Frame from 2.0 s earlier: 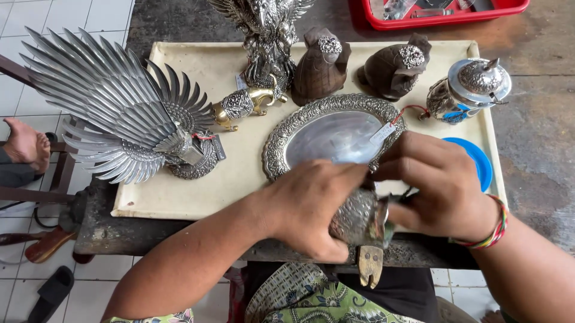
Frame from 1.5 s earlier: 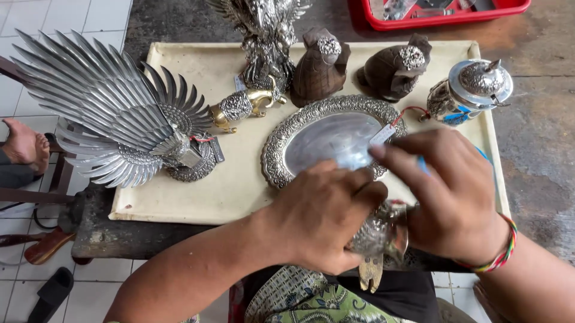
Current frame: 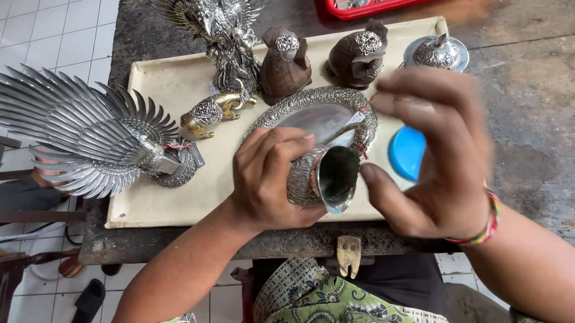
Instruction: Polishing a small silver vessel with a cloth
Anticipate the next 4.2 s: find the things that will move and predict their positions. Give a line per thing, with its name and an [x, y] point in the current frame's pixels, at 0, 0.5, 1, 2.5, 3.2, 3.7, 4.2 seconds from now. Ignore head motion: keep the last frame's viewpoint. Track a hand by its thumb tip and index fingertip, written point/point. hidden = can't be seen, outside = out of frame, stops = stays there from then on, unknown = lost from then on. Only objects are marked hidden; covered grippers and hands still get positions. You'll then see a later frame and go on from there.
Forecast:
small embossed silver jug: [319, 178] [298, 180] [274, 166] [289, 170] [290, 162] [291, 155] [300, 128]
left hand: [335, 204]/[309, 143] [308, 202]/[302, 148] [273, 142]/[270, 144] [297, 143]/[292, 144] [294, 137]/[290, 139] [306, 131]/[298, 129] [309, 161]/[241, 69]
right hand: [372, 167]/[387, 107] [343, 225]/[332, 216] [319, 210]/[302, 193] [312, 244]/[319, 219] [327, 240]/[359, 215] [326, 214]/[337, 195] [328, 161]/[320, 156]

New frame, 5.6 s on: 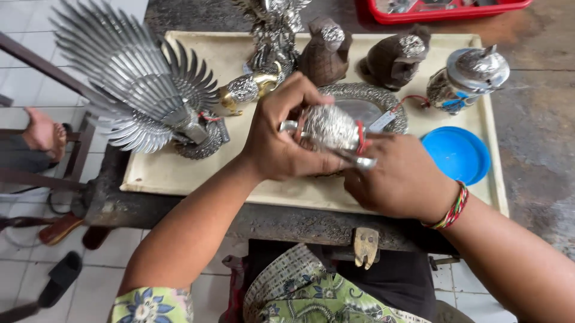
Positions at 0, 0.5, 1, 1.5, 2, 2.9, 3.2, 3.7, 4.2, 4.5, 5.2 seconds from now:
small embossed silver jug: [329, 130] [339, 141] [342, 144] [337, 147] [337, 142] [336, 140] [329, 142] [324, 132] [322, 132] [340, 128] [359, 126]
green polishing cloth: hidden hidden hidden hidden hidden [412, 83] [377, 137] [378, 168] [364, 154] [379, 157] [400, 143]
left hand: [339, 160]/[324, 109] [347, 177]/[340, 108] [356, 175]/[339, 116] [345, 185]/[331, 115] [348, 173]/[332, 115] [352, 170]/[330, 109] [348, 174]/[328, 112] [334, 161]/[314, 102] [344, 172]/[329, 103] [350, 172]/[347, 115] [358, 148]/[368, 135]
right hand: [349, 170]/[363, 173] [380, 210]/[343, 178] [351, 199]/[359, 189] [362, 193]/[338, 172] [351, 199]/[377, 194] [427, 124]/[412, 103] [389, 174]/[386, 151] [377, 172]/[365, 169] [417, 175]/[363, 157] [372, 157]/[395, 131] [393, 129]/[372, 134]

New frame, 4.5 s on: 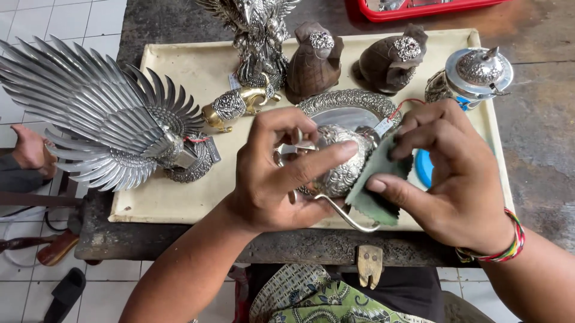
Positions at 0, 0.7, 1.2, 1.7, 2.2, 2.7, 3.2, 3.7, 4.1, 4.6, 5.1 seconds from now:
small embossed silver jug: [337, 161] [357, 154] [369, 158] [345, 153] [347, 165] [350, 169] [335, 161] [351, 179] [354, 177] [352, 159] [373, 151]
green polishing cloth: [381, 184] [403, 169] [406, 175] [382, 174] [386, 172] [387, 178] [374, 158] [374, 172] [379, 170] [378, 153] [401, 133]
left hand: [351, 208]/[344, 148] [358, 179]/[369, 168] [371, 174]/[367, 182] [354, 182]/[338, 119] [352, 185]/[337, 143] [358, 193]/[340, 147] [348, 180]/[325, 137] [364, 193]/[348, 154] [359, 192]/[349, 149] [361, 188]/[347, 131] [396, 183]/[375, 116]
right hand: [373, 184]/[397, 155] [394, 153]/[372, 159] [404, 149]/[385, 169] [374, 159]/[367, 173] [379, 153]/[386, 179] [400, 161]/[400, 183] [404, 148]/[394, 138] [376, 148]/[385, 178] [374, 146]/[391, 172] [381, 154]/[373, 153] [408, 130]/[395, 136]

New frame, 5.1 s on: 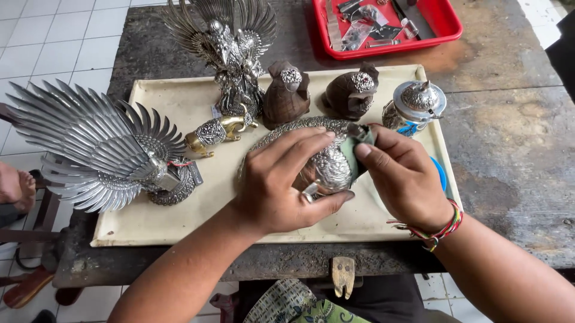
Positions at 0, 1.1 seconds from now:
green polishing cloth: [356, 151] [356, 164]
left hand: [351, 193]/[328, 137] [345, 205]/[303, 155]
right hand: [361, 148]/[352, 154] [357, 158]/[360, 183]

